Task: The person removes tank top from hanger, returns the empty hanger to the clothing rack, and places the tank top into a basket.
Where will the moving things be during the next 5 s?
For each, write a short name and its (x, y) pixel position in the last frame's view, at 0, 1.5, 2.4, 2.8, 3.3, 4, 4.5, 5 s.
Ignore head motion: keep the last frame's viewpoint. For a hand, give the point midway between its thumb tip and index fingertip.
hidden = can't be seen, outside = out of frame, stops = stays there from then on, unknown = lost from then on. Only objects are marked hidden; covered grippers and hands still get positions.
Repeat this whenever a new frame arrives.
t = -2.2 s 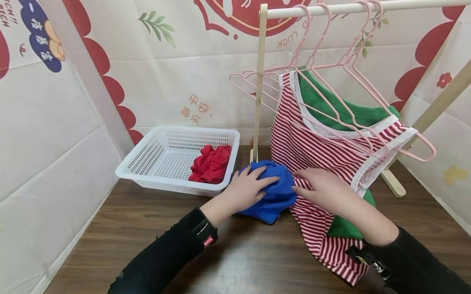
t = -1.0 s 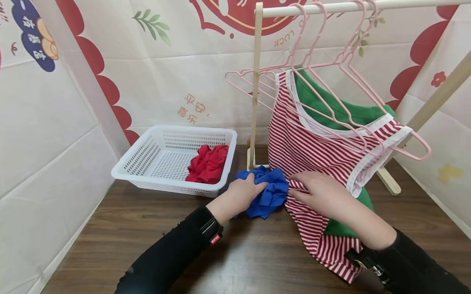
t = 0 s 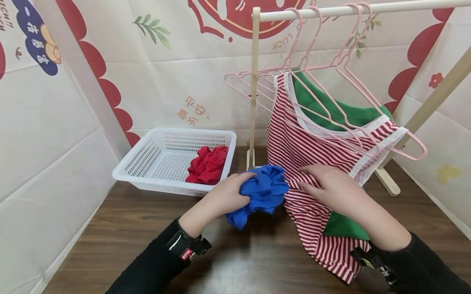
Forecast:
blue tank top: (261, 194) (181, 143) (190, 155) (192, 157) (192, 157) (182, 156) stops
left hand: (261, 185) (180, 142) (191, 155) (195, 158) (194, 158) (216, 143) (236, 136) (234, 143)
right hand: (308, 178) (298, 178) (291, 177) (291, 177) (290, 175) (280, 163) (299, 145) (369, 124)

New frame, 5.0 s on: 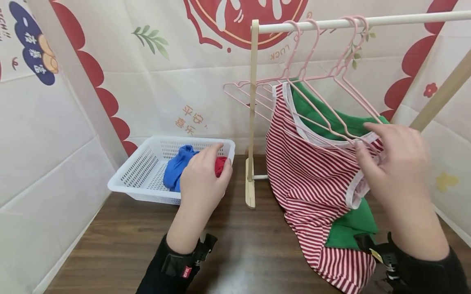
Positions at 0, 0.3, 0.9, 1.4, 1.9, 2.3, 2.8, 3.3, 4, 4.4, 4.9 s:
pink hanger: (335, 96) (335, 96) (334, 96) (334, 96) (331, 96) (328, 96) (329, 95) (337, 92) (341, 92) (342, 97) (348, 106)
left hand: (233, 152) (233, 156) (235, 161) (235, 162) (234, 161) (232, 162) (232, 160) (232, 161) (234, 159) (236, 165) (237, 168)
right hand: (369, 133) (399, 132) (403, 139) (403, 144) (393, 147) (389, 145) (388, 140) (396, 140) (405, 143) (407, 154) (413, 165)

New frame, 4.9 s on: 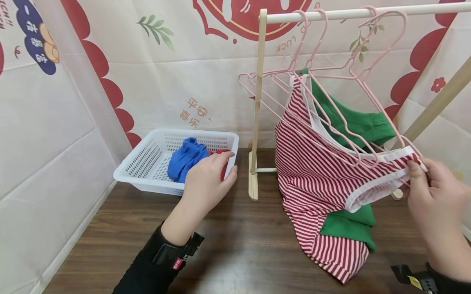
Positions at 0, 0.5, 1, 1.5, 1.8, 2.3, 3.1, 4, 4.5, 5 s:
red and white striped tank top: (319, 176) (320, 181) (321, 187) (323, 189) (325, 191) (326, 195) (325, 202) (324, 210) (322, 214) (320, 213)
pink hanger: (355, 100) (355, 112) (353, 123) (353, 130) (353, 133) (354, 137) (345, 151) (332, 158) (317, 170) (306, 175)
left hand: (241, 160) (242, 161) (243, 162) (246, 163) (248, 164) (251, 157) (262, 154) (272, 164) (267, 178) (261, 187)
right hand: (419, 160) (416, 170) (418, 173) (422, 177) (428, 181) (432, 185) (424, 193) (410, 200) (400, 203) (389, 203)

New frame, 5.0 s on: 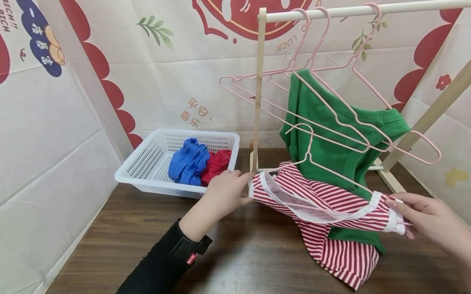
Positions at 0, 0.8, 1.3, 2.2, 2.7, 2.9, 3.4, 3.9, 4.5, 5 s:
red and white striped tank top: (322, 214) (317, 212) (315, 210) (315, 210) (314, 210) (314, 211) (312, 210) (312, 208) (312, 203) (315, 201)
pink hanger: (308, 176) (292, 179) (289, 179) (289, 175) (295, 177) (298, 177) (312, 177) (320, 175) (330, 174) (345, 167)
left hand: (262, 188) (249, 206) (247, 207) (242, 187) (245, 185) (247, 182) (255, 177) (255, 176) (240, 168) (235, 163)
right hand: (393, 204) (376, 196) (375, 189) (356, 183) (342, 180) (338, 177) (333, 173) (339, 170) (350, 169) (365, 164)

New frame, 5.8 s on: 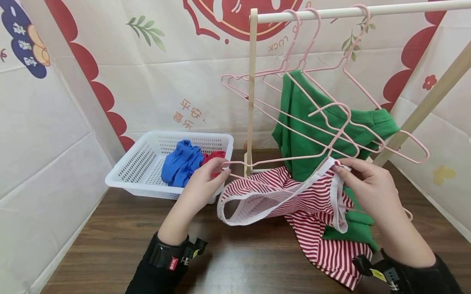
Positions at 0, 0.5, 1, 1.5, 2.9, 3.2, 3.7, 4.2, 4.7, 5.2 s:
red and white striped tank top: (305, 206) (302, 207) (306, 203) (306, 210) (307, 220) (304, 221) (303, 225) stops
pink hanger: (325, 168) (320, 169) (315, 161) (300, 158) (233, 161) (232, 158) (248, 165) (258, 171) (268, 167) (315, 139)
left hand: (237, 167) (236, 175) (232, 183) (206, 176) (144, 185) (146, 184) (160, 182) (170, 178) (179, 176) (191, 170)
right hand: (344, 166) (337, 167) (335, 156) (330, 155) (342, 176) (339, 181) (340, 177) (335, 197) (354, 200) (399, 189)

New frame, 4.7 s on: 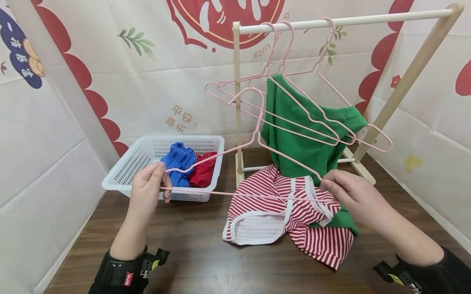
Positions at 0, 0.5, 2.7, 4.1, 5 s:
pink hanger: (254, 161) (295, 135) (368, 91) (307, 92) (296, 93)
left hand: (174, 173) (184, 167) (235, 184) (243, 186) (249, 188)
right hand: (331, 186) (368, 174) (434, 135) (368, 115) (358, 121)

